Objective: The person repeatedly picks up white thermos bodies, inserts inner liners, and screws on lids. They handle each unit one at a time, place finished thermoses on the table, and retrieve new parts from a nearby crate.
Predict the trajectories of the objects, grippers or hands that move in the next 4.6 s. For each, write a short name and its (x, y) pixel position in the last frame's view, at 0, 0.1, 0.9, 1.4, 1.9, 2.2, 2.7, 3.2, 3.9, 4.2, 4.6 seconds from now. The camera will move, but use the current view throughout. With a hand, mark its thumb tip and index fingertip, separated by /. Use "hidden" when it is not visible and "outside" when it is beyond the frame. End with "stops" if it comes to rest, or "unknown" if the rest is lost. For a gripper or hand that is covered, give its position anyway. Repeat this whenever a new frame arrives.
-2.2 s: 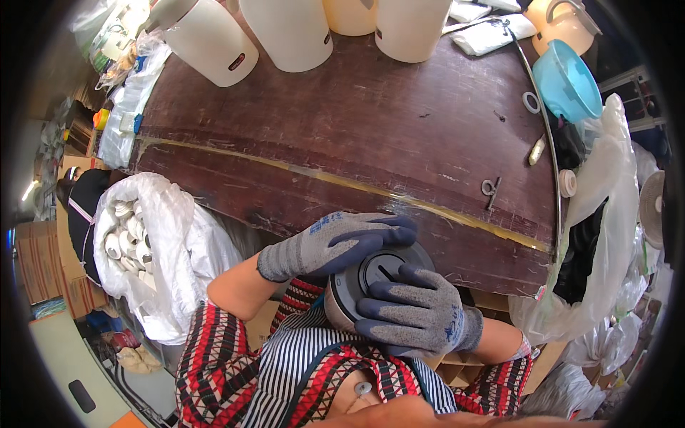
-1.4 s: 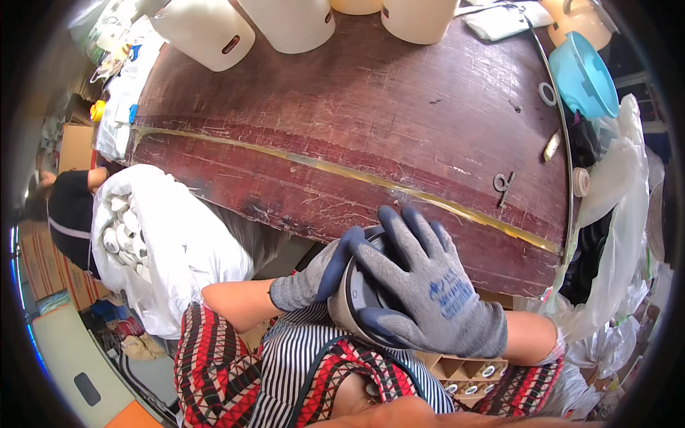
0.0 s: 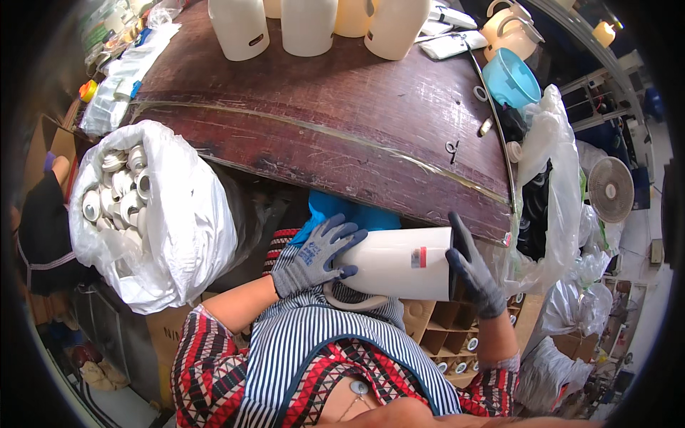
white thermos shell: (396, 263) (395, 271) (373, 270) (374, 171) (362, 136) (357, 164) (359, 171) (357, 162) (358, 176) (365, 189) (367, 207)
beige thermos lid with handle: (334, 287) (327, 282) (294, 242) (279, 121) (302, 69) (315, 85) (299, 76) (247, 41) (252, 95) (277, 72) (277, 72)
black round base cap: (453, 263) (452, 277) hidden hidden hidden hidden hidden hidden hidden hidden hidden
silver glass inner liner: hidden hidden hidden hidden hidden hidden (295, 116) (322, 115) (321, 129) (327, 145) (312, 150)
left hand: (356, 271)/(361, 232) (352, 271)/(354, 232) (311, 270)/(291, 212) (308, 145)/(280, 74) (309, 133)/(319, 5) (332, 170)/(360, 84) (303, 64)/(291, 36) (229, 4)/(233, 10) (232, 90)/(216, 90) (323, 154)/(345, 86) (350, 186)/(374, 143)
right hand: (443, 254)/(456, 213) (447, 268)/(455, 235) (438, 288)/(427, 253) (442, 201)/(416, 175) (436, 170)/(406, 146) (375, 198)/(351, 167) (412, 192)/(374, 170) (421, 192)/(386, 171) (385, 216)/(383, 186) (420, 223)/(392, 197) (426, 227)/(387, 208)

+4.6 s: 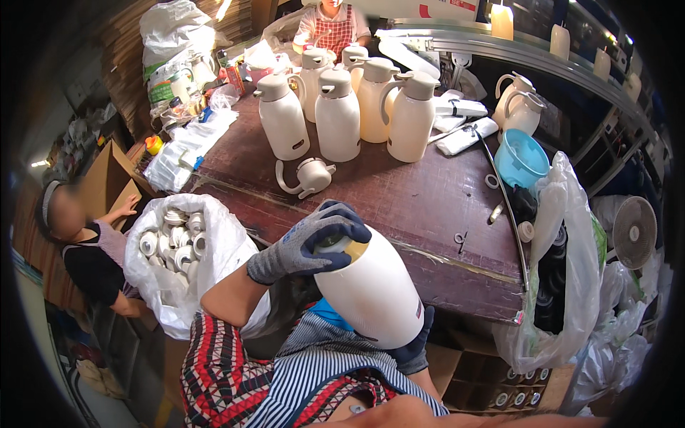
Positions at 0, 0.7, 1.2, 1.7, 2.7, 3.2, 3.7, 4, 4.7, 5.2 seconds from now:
white thermos shell: (371, 289) (353, 309) (345, 327) (377, 345) (368, 337) (339, 322) (344, 297) (328, 298) (346, 287) (341, 289)
black round base cap: hidden hidden hidden hidden (414, 346) (381, 342) (412, 317) (390, 311) (416, 311) (410, 310)
left hand: (345, 268)/(365, 238) (312, 291)/(310, 272) (297, 299)/(300, 298) (341, 309)/(346, 311) (333, 297)/(348, 302) (301, 276)/(317, 286) (273, 255)/(285, 259) (262, 258)/(283, 260) (270, 242)/(284, 244) (276, 241)/(295, 246)
right hand: (431, 310)/(398, 294) (418, 319)/(383, 310) (415, 326)/(399, 311) (427, 340)/(425, 328) (404, 364)/(425, 324) (370, 388)/(357, 367) (398, 331)/(422, 279) (419, 319)/(435, 266) (439, 318)/(441, 266) (382, 355)/(398, 302)

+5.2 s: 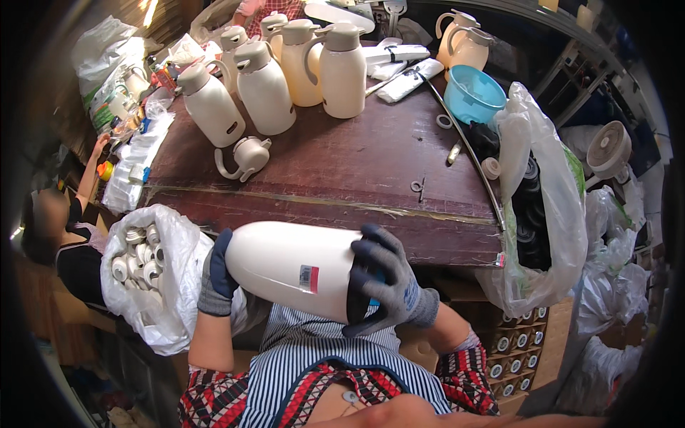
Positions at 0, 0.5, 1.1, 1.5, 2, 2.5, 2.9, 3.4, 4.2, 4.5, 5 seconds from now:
white thermos shell: (294, 267) (307, 230) (296, 249) (294, 216) (323, 224) (339, 240) (252, 214) (355, 140) (415, 108) stops
beige thermos lid with handle: (247, 156) (247, 156) (247, 156) (247, 156) (247, 156) (247, 156) (247, 156) (247, 156) (258, 150) (429, 71) (404, 73)
black round base cap: (361, 280) (387, 246) (364, 238) (417, 171) (434, 169) stops
silver glass inner liner: hidden hidden (335, 252) (344, 220) (353, 224) (363, 228) (371, 231) (433, 234) (425, 241) (448, 252) (454, 245)
left hand: (226, 233)/(246, 232) (218, 237)/(235, 233) (234, 237)/(260, 233) (223, 216)/(242, 213) (279, 230)/(259, 193) (320, 249)/(297, 220) (156, 137)/(169, 120) (298, 123)/(308, 124) (271, 162)/(256, 131) (423, 98)/(435, 44) (349, 40)/(335, 24)
right hand: (351, 330)/(346, 273) (396, 219)/(361, 212) (372, 232)/(374, 181) (433, 160)/(441, 148) (324, 270)/(322, 237) (332, 268)/(347, 238) (416, 247)/(387, 224) (463, 263)/(444, 230) (471, 254)/(451, 232) (476, 254)/(457, 232) (467, 244)/(449, 230)

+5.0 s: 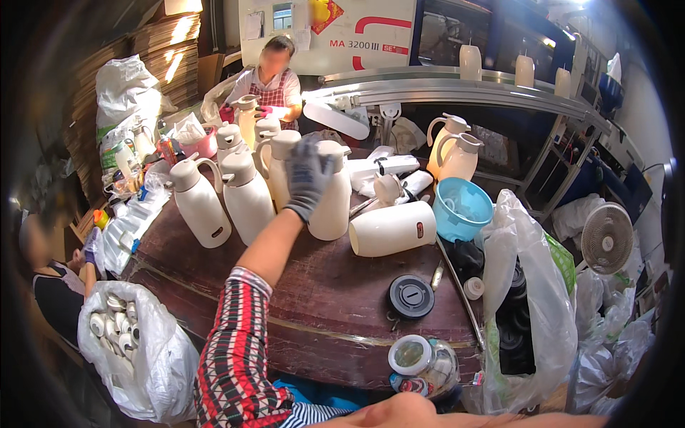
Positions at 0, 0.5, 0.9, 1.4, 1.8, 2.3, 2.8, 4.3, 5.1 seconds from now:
silver glass inner liner: (424, 367) (399, 378) (398, 390) (404, 419) outside hidden hidden hidden hidden
white thermos with beige lid and handle: (327, 195) (308, 260) (299, 257) (292, 395) (326, 424) outside outside outside outside
left hand: (329, 156)/(316, 137) (299, 259)/(298, 209) (290, 250)/(313, 241) (229, 361)/(227, 346) (288, 396)/(283, 378) (306, 411)/(305, 391) (306, 409)/(305, 392) (287, 403)/(290, 390) (282, 399)/(285, 388)
right hand: (436, 368)/(421, 351) (437, 398)/(417, 372) (435, 417)/(412, 388) outside/(427, 419) outside/(408, 421) outside/(389, 422) outside/(383, 421) outside outside

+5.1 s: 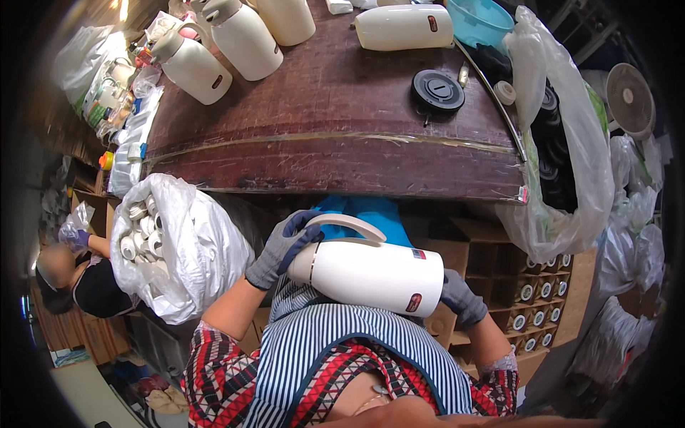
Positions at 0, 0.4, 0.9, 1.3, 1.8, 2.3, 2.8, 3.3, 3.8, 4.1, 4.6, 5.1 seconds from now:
silver glass inner liner: hidden hidden (355, 276) (363, 287) (373, 300) hidden hidden hidden hidden hidden hidden hidden
white thermos with beige lid and handle: (367, 275) (350, 272) (328, 272) (327, 278) (339, 270) (343, 269) (346, 268) (345, 267) (344, 265) (345, 263) (341, 263) (344, 257)
left hand: (317, 226)/(320, 215) (292, 230)/(300, 225) (311, 224)/(331, 225) (316, 213)/(334, 215) (311, 202)/(330, 202) (281, 224)/(291, 206) (298, 243)/(303, 220) (299, 238)/(302, 206) (305, 236)/(308, 203) (300, 229)/(303, 199) (293, 233)/(300, 197) (300, 235)/(301, 177)
right hand: (416, 292)/(414, 271) (400, 298)/(407, 261) (364, 317)/(318, 284) (361, 325)/(307, 312) (380, 316)/(342, 279) (399, 281)/(401, 245) (399, 271)/(395, 245) (392, 274)/(389, 245) (389, 280)/(385, 247) (393, 281)/(392, 245) (387, 289)/(385, 253) (369, 276)/(371, 241)

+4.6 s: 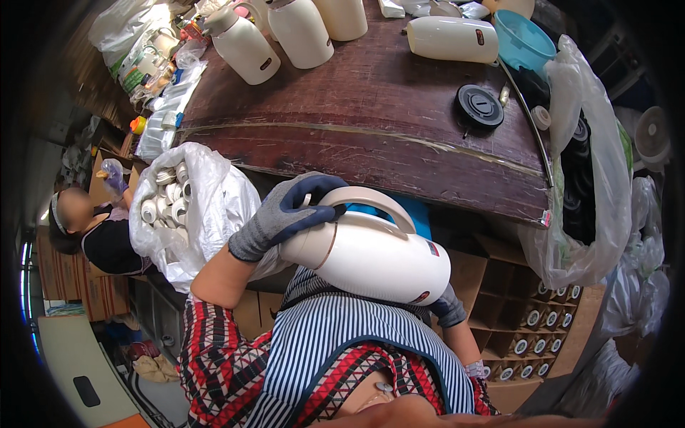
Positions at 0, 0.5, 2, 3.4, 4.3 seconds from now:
black round base cap: (479, 106) (479, 106) (479, 106) (447, 187) (470, 192)
white thermos with beige lid and handle: (368, 256) (375, 249) (365, 260) (345, 191) (352, 188)
left hand: (333, 216)/(343, 184) (343, 216)/(352, 163) (340, 209)/(352, 207) (286, 185)/(285, 176) (261, 188)/(261, 181)
right hand: (405, 290)/(408, 256) (392, 275)/(398, 240) (427, 169)/(423, 143) (433, 201)/(435, 145) (428, 197)/(446, 130)

